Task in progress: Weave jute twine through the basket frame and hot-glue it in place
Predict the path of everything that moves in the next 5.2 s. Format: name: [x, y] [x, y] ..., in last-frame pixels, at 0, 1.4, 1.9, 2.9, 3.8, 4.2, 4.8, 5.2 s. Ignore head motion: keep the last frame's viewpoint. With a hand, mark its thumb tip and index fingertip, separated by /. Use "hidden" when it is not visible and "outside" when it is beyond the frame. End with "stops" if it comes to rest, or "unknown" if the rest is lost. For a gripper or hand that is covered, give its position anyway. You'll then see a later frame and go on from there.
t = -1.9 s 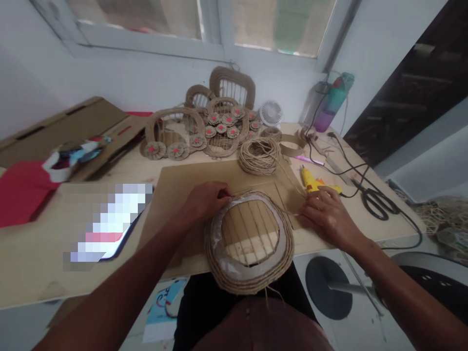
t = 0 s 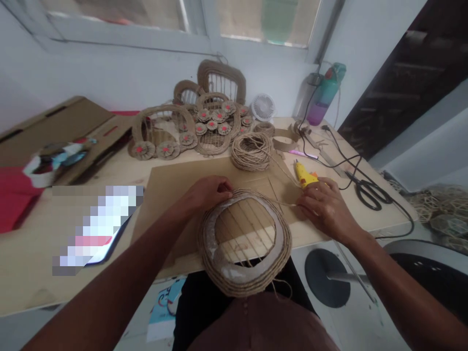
left hand: [231, 197]/[231, 196] [232, 200]/[231, 197] [233, 198]/[232, 198] [231, 200]/[232, 198] [243, 195]/[243, 194] [247, 194]/[245, 192] [246, 193]/[246, 194] [252, 194]/[253, 194]
right hand: [298, 204]/[298, 209] [288, 202]/[290, 206] [290, 195]/[290, 200] [291, 196]/[293, 203] [291, 200]/[294, 207] stops

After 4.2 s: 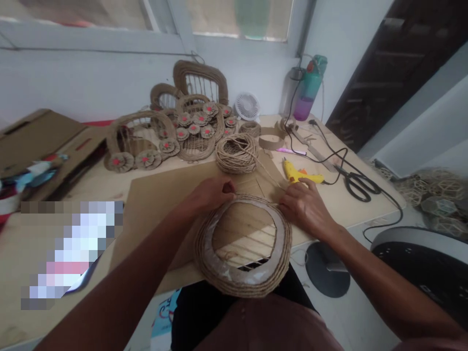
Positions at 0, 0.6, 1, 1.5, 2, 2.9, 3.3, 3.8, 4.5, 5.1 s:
round jute basket frame with white inner rim: [243, 245] [244, 245] [244, 246] [243, 246] [245, 246] [246, 250] [245, 251] [245, 251] [245, 253] [237, 259]
strand of jute twine: [273, 203] [273, 203] [273, 203] [274, 203] [273, 204] [259, 198] [255, 199] [257, 199] [256, 200] [244, 202]
left hand: [236, 198]/[234, 196] [234, 197]/[235, 198] [241, 197]/[242, 197] [243, 197]/[243, 197] [248, 200]/[248, 198] [231, 205]/[229, 205] [234, 206]/[233, 204] [233, 204]/[234, 204] [234, 204]/[237, 204] [230, 207]/[231, 207]
right hand: [280, 201]/[284, 210] [281, 201]/[285, 209] [280, 202]/[286, 210] [280, 202]/[284, 208] [280, 202]/[284, 209] [265, 199]/[267, 204] [263, 196]/[265, 203] [264, 197]/[268, 205] [262, 198]/[263, 201] [251, 200]/[255, 204]

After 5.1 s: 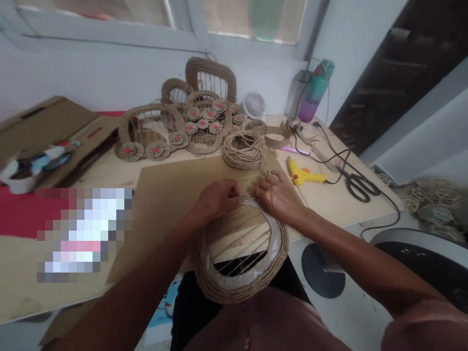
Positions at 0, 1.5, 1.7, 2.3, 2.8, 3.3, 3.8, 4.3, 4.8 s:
strand of jute twine: [249, 195] [250, 196] [265, 184] [261, 180] [261, 180] [261, 180] [262, 191] [261, 189] [256, 188]
left hand: [235, 200]/[236, 200] [238, 198]/[240, 199] [226, 191]/[230, 192] [196, 217]/[199, 203] [193, 226]/[198, 208] [214, 255]/[210, 222] [224, 236]/[219, 206] [223, 237]/[220, 206] [199, 223]/[202, 198]
right hand: [255, 194]/[259, 198] [258, 196]/[259, 197] [271, 194]/[271, 196] [201, 197]/[199, 187] [198, 193]/[193, 185] [238, 185]/[231, 179] [261, 199]/[257, 193] [262, 189]/[265, 191] [259, 188]/[258, 188]

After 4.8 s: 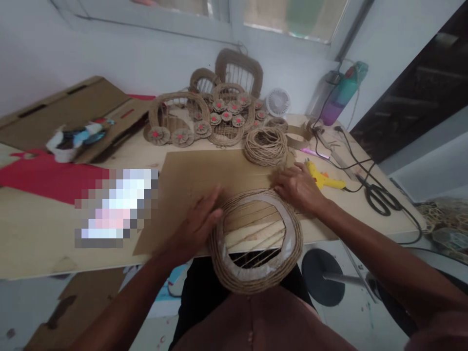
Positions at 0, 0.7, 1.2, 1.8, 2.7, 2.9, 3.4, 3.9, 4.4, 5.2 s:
strand of jute twine: [273, 186] [280, 177] stops
left hand: [219, 213]/[222, 189] [228, 205]/[226, 204] [227, 205]/[226, 206] [218, 211]/[221, 212] [208, 216]/[210, 210] [204, 228]/[207, 221] [200, 237]/[205, 225] [209, 225]/[210, 215] [219, 214]/[217, 211] [218, 214]/[216, 210]
right hand: [277, 186]/[275, 186] [244, 198]/[245, 201] [245, 196]/[244, 198] [237, 200]/[237, 202] [226, 206]/[226, 206] [224, 207]/[223, 207] [223, 209]/[222, 209] [231, 200]/[231, 201] [236, 213]/[231, 212] [236, 218]/[230, 210]

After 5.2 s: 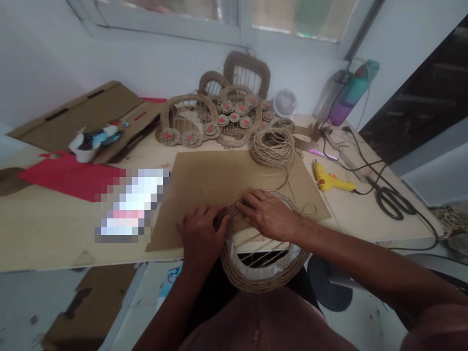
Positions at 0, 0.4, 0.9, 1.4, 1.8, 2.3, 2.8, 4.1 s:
left hand: [226, 214]/[224, 210] [225, 216]/[226, 212] [225, 216]/[225, 209] [230, 209]/[231, 206] [235, 204]/[235, 204] [240, 202]/[241, 200] [240, 202]/[240, 200] [257, 205]/[256, 205]
right hand: [243, 218]/[237, 210] [244, 220]/[236, 211] [246, 219]/[239, 210] [253, 211]/[248, 207] [255, 209]/[252, 206] [268, 197]/[264, 193] [265, 205]/[261, 200] [334, 193]/[328, 183]

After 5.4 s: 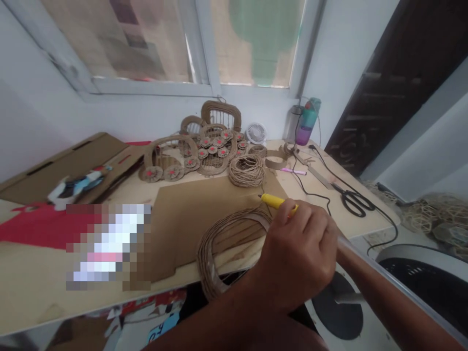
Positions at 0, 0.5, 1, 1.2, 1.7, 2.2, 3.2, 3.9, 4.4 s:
yellow hot glue gun: hidden [271, 210] [278, 212] [290, 215] [293, 230] [267, 231] [249, 230] [246, 230] [243, 233]
strand of jute twine: [263, 190] [263, 190] [263, 190] [263, 190] [261, 197] [229, 192] [210, 206] stops
left hand: [329, 230]/[331, 223] [309, 224]/[306, 223] [277, 231]/[281, 222] [227, 211]/[231, 210] [258, 208]/[253, 210] [229, 195]/[225, 200] [208, 203]/[207, 206] [204, 205]/[204, 208] [205, 206]/[206, 209]

